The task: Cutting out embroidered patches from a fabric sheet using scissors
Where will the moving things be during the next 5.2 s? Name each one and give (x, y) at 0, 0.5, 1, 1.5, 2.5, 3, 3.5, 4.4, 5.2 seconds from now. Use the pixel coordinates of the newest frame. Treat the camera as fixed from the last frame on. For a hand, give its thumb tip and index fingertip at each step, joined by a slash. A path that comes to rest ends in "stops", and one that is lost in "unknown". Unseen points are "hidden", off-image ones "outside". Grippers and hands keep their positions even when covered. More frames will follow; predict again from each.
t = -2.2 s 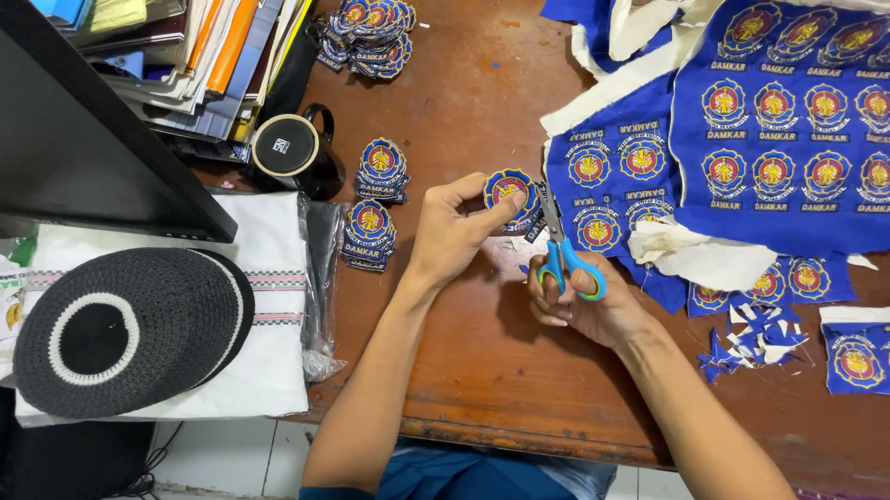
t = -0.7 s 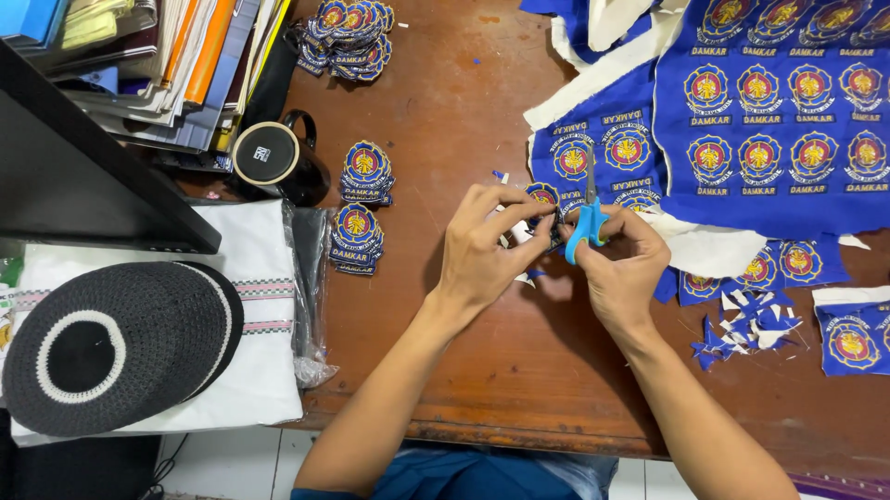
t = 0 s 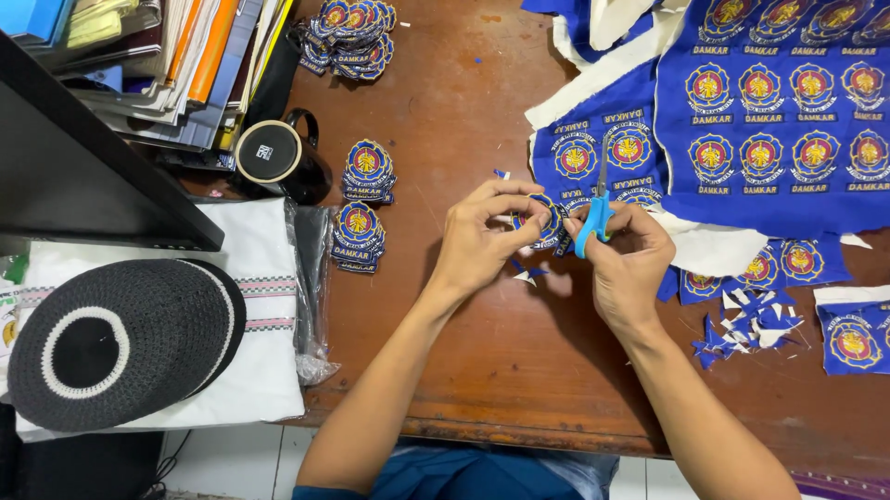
blue-handled scissors: (599, 206) (548, 241) (540, 237) (540, 236) (540, 236) (599, 198) (630, 189) (541, 241) (543, 237)
embroidered DAMKAR patch: (544, 222) (512, 199) (502, 193) (501, 194) (505, 191) (547, 215) (569, 199) (505, 201) (507, 201)
left hand: (545, 221)/(544, 210) (509, 190)/(505, 181) (501, 187)/(497, 176) (499, 185)/(498, 178) (501, 189)/(498, 180) (530, 213)/(530, 202) (508, 244)/(513, 217) (506, 192)/(490, 169) (503, 194)/(487, 176)
right hand: (562, 222)/(596, 239) (544, 271)/(548, 293) (541, 259)/(539, 298) (540, 260)/(538, 294) (534, 262)/(542, 291) (566, 220)/(593, 241) (587, 204)/(617, 229) (540, 274)/(537, 296) (550, 263)/(538, 292)

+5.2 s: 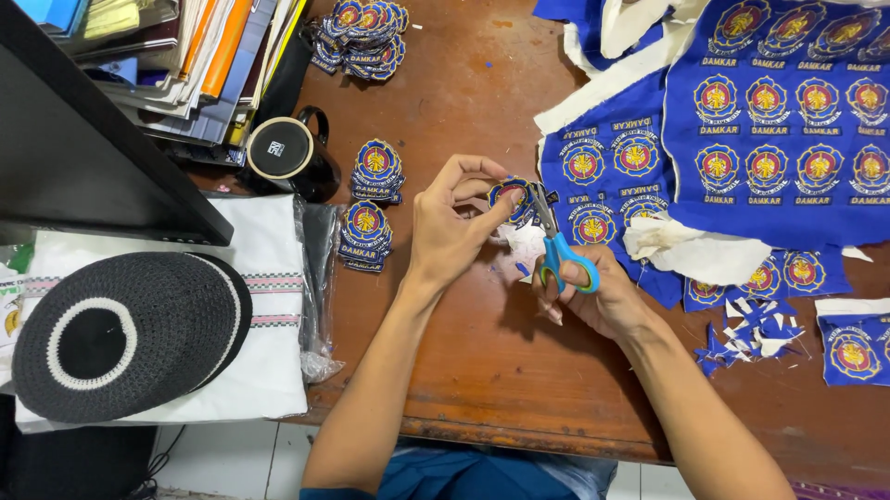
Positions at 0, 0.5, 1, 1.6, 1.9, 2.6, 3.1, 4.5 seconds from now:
blue-handled scissors: (553, 240) (547, 240) (543, 245) (543, 244) (542, 243) (548, 242) (549, 240) (598, 215)
embroidered DAMKAR patch: (520, 203) (522, 203) (523, 206) (522, 209) (521, 209) (521, 201) (527, 206) (539, 212)
left hand: (517, 196)/(501, 178) (524, 191)/(518, 169) (522, 190)/(523, 185) (513, 189)/(515, 187) (509, 189)/(513, 189) (509, 182)/(510, 181) (516, 184)/(515, 177) (526, 191)/(522, 184)
right hand: (560, 266)/(547, 295) (545, 275)/(537, 286) (527, 284)/(531, 291) (528, 277)/(543, 291) (531, 276)/(551, 289) (540, 274)/(554, 293) (554, 265)/(547, 300) (564, 242)/(583, 259)

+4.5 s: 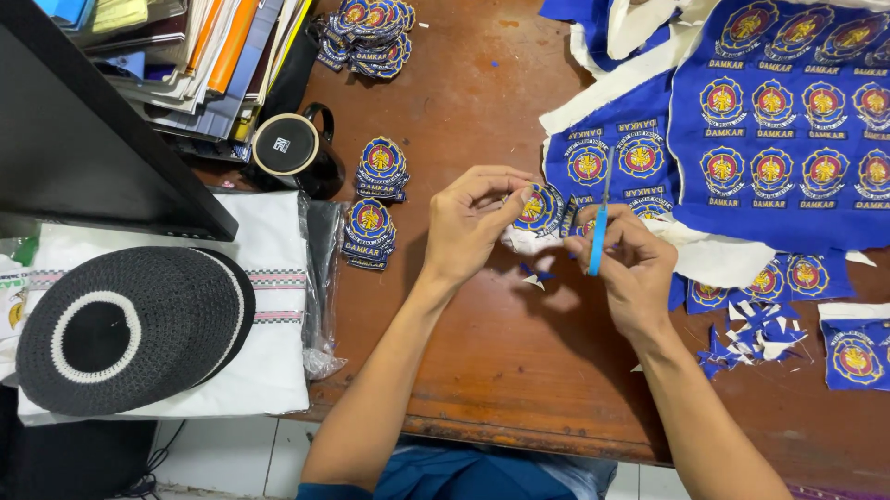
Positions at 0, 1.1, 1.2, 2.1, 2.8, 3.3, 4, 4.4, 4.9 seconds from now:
blue-handled scissors: (602, 215) (602, 206) (595, 206) (589, 203) (546, 243) (551, 246) (549, 243) stops
embroidered DAMKAR patch: (544, 211) (538, 217) (529, 210) (505, 185) (509, 182) stops
left hand: (530, 190)/(526, 183) (549, 212)/(546, 186) (536, 201)/(535, 178) (514, 186)/(501, 157) (521, 194)/(504, 156) (529, 196)/(514, 162) (522, 194)/(507, 161) stops
right hand: (568, 242)/(586, 258) (567, 232)/(583, 246) (563, 231)/(579, 238) (566, 234)/(574, 226) (524, 278)/(539, 292) (558, 274)/(552, 302) (561, 271)/(547, 303) (561, 269)/(546, 302) (579, 260)/(547, 303)

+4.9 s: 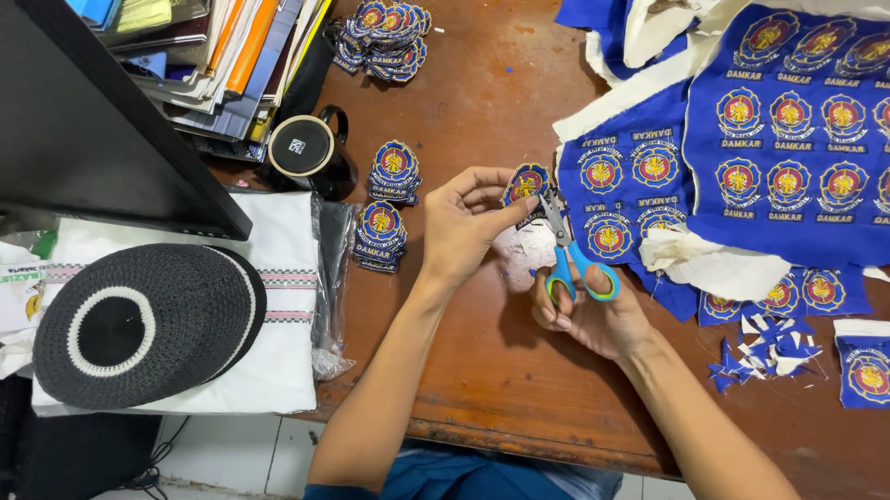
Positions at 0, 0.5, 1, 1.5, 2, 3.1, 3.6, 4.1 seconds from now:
right hand: (593, 269)/(558, 312) (596, 269)/(560, 312) (590, 269)/(558, 309) (585, 272)/(556, 311) (584, 270)/(556, 309) (552, 281)/(540, 295) (556, 282)/(546, 300) (565, 281)/(558, 310)

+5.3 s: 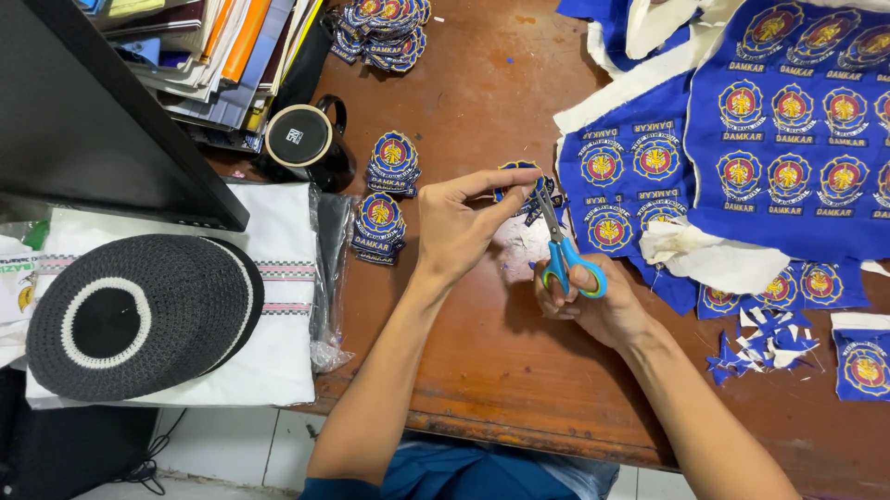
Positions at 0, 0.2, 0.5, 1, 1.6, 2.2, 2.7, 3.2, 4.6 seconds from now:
blue-handled scissors: (559, 242) (560, 242) (557, 240) (577, 239) (629, 213) (623, 213) (620, 213) (619, 214) (563, 244)
embroidered DAMKAR patch: (524, 192) (524, 191) (523, 192) (528, 194) (577, 219) (578, 217) (575, 215) (570, 216) (530, 192)
left hand: (529, 188)/(530, 168) (530, 189)/(531, 169) (528, 187)/(526, 168) (531, 186)/(526, 166) (588, 221)/(589, 196) (582, 224)/(589, 223) (579, 227)/(584, 226) (574, 219)/(580, 219) (528, 195)/(532, 189)
right hand: (573, 269)/(555, 303) (574, 266)/(552, 302) (571, 267)/(548, 301) (577, 271)/(556, 287) (597, 231)/(625, 245) (586, 229)/(613, 248) (581, 231)/(610, 250) (577, 230)/(606, 247) (562, 273)/(559, 299)

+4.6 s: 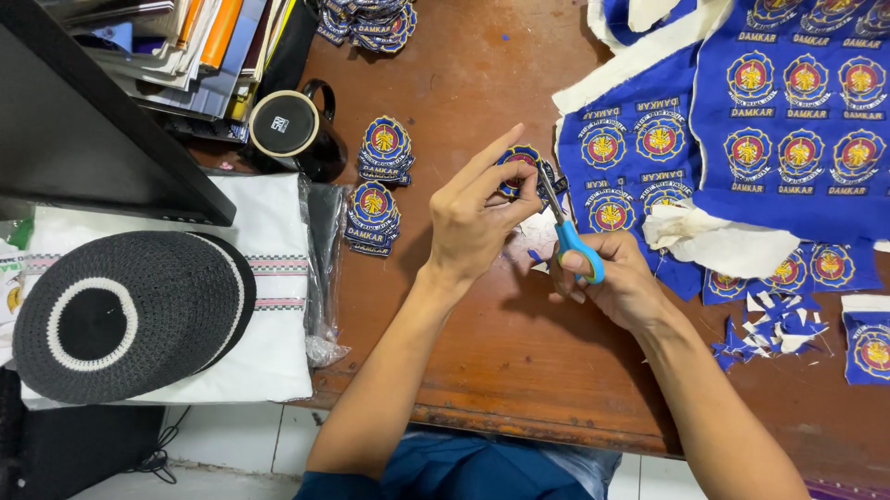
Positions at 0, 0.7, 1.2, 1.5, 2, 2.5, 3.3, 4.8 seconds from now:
blue-handled scissors: (565, 228) (562, 225) (555, 223) (555, 222) (556, 224) (556, 224) (563, 223) (634, 192)
embroidered DAMKAR patch: (528, 174) (526, 173) (522, 172) (521, 172) (521, 173) (522, 174) (526, 176) (581, 200)
left hand: (527, 177)/(531, 170) (526, 176)/(529, 170) (522, 175)/(523, 166) (522, 172)/(523, 166) (522, 175)/(523, 168) (521, 179)/(522, 173) (532, 177)/(523, 160) (585, 204)/(590, 186)
right hand: (563, 258)/(561, 285) (560, 258)/(556, 281) (549, 258)/(557, 272) (547, 253)/(560, 271) (550, 258)/(560, 274) (545, 256)/(560, 275) (554, 257)/(561, 268) (597, 213)/(626, 234)

